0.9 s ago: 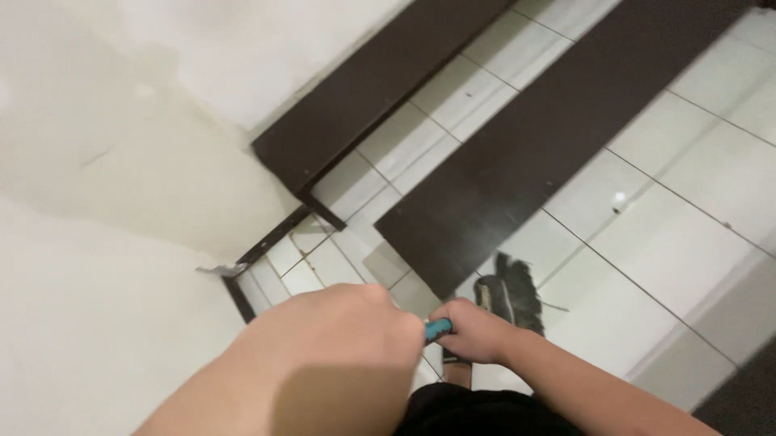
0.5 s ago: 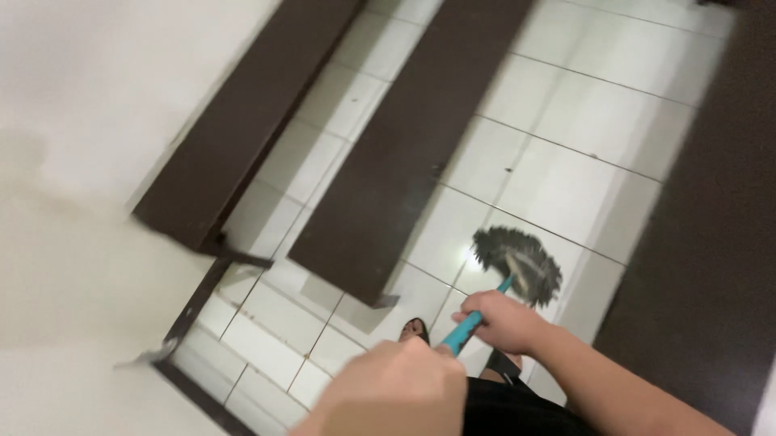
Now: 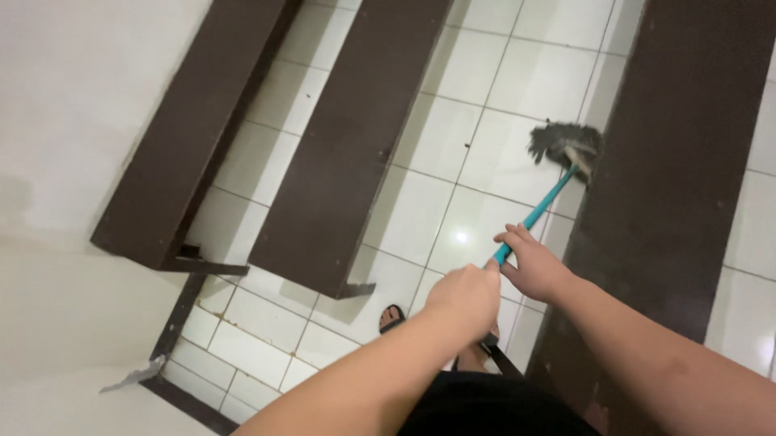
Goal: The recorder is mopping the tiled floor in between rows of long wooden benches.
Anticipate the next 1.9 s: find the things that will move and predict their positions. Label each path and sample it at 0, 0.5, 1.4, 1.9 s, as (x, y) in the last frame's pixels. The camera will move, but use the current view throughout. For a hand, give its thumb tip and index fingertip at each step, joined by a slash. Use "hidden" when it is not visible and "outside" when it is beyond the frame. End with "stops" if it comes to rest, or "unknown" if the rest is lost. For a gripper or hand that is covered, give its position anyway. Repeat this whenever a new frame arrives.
mop with teal handle and gray head: (570, 171) (597, 205) (554, 347) (603, 273)
left hand: (488, 312)/(484, 275) (535, 349)/(528, 316) outside (528, 411)/(511, 408)
right hand: (499, 265)/(499, 242) (535, 282)/(525, 261) (485, 380)/(490, 379) (539, 328)/(541, 323)

